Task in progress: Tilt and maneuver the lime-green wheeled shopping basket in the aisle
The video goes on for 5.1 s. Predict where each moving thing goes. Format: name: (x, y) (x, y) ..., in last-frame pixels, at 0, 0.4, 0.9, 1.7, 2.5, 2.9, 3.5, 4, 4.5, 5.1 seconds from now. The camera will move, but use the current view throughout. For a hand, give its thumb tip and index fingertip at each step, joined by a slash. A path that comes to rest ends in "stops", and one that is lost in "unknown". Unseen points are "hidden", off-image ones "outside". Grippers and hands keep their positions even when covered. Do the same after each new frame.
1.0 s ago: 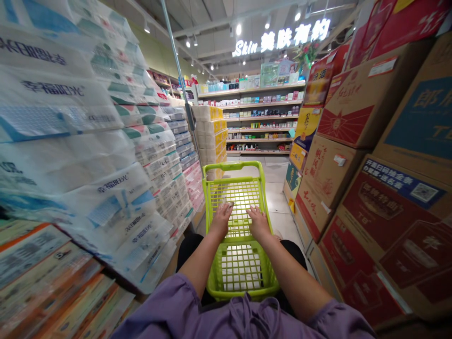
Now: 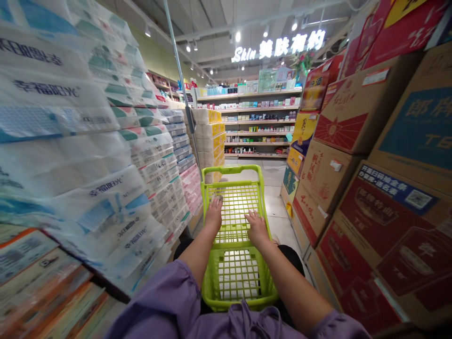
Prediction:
small white wiping cloth: (217, 198) (221, 201) (225, 202) (223, 206) (221, 208) (221, 208) (227, 211) (230, 216) (230, 215) (225, 222)
left hand: (217, 213)/(223, 200) (219, 219)/(227, 207) (221, 220)/(230, 206) (220, 221)/(228, 209) (219, 224)/(227, 211) (218, 226)/(227, 213) (227, 228)/(233, 211) (218, 238)/(229, 215) (218, 236)/(227, 214) (218, 232)/(221, 211)
right hand: (255, 232)/(243, 216) (255, 232)/(243, 216) (255, 232)/(243, 216) (255, 233)/(243, 216) (255, 232)/(243, 216) (255, 232)/(243, 216) (254, 232)/(243, 216) (254, 232)/(243, 216) (238, 228)/(232, 211) (225, 228)/(219, 220)

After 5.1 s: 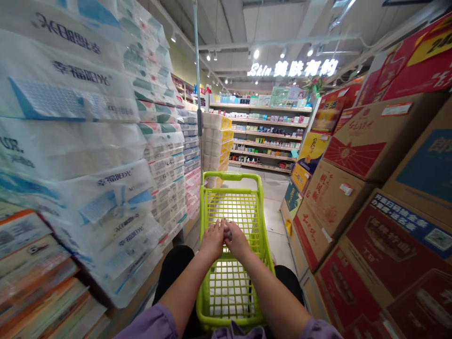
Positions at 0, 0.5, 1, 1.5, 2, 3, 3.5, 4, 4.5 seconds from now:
small white wiping cloth: (227, 232) (246, 226) (243, 223) (240, 220) (244, 216) (238, 221) (248, 217) (247, 217) (239, 219)
left hand: (219, 241)/(225, 219) (219, 249)/(231, 230) (219, 245)/(231, 228) (221, 249)/(233, 231) (220, 247)/(233, 230) (222, 249)/(233, 231) (232, 233)/(232, 231) stops
right hand: (228, 238)/(222, 228) (245, 235)/(241, 224) (244, 237)/(237, 225) (243, 231)/(239, 214) (248, 226)/(240, 216) (247, 231)/(237, 222) (250, 229)/(242, 217) (250, 228)/(242, 218) (247, 230)/(238, 221)

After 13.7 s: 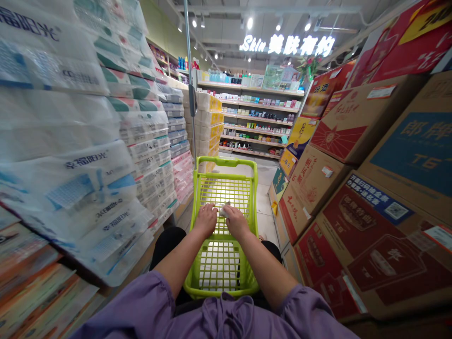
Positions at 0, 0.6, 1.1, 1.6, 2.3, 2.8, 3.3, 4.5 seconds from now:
small white wiping cloth: (225, 210) (232, 200) (234, 202) (229, 207) (229, 206) (232, 206) (223, 210) (222, 210)
right hand: (229, 217)/(222, 208) (234, 210)/(228, 206) (237, 214)/(231, 198) (236, 216)/(225, 207) (236, 216)/(225, 207) (237, 217)/(226, 206) (230, 220)/(219, 215) (230, 220)/(218, 213)

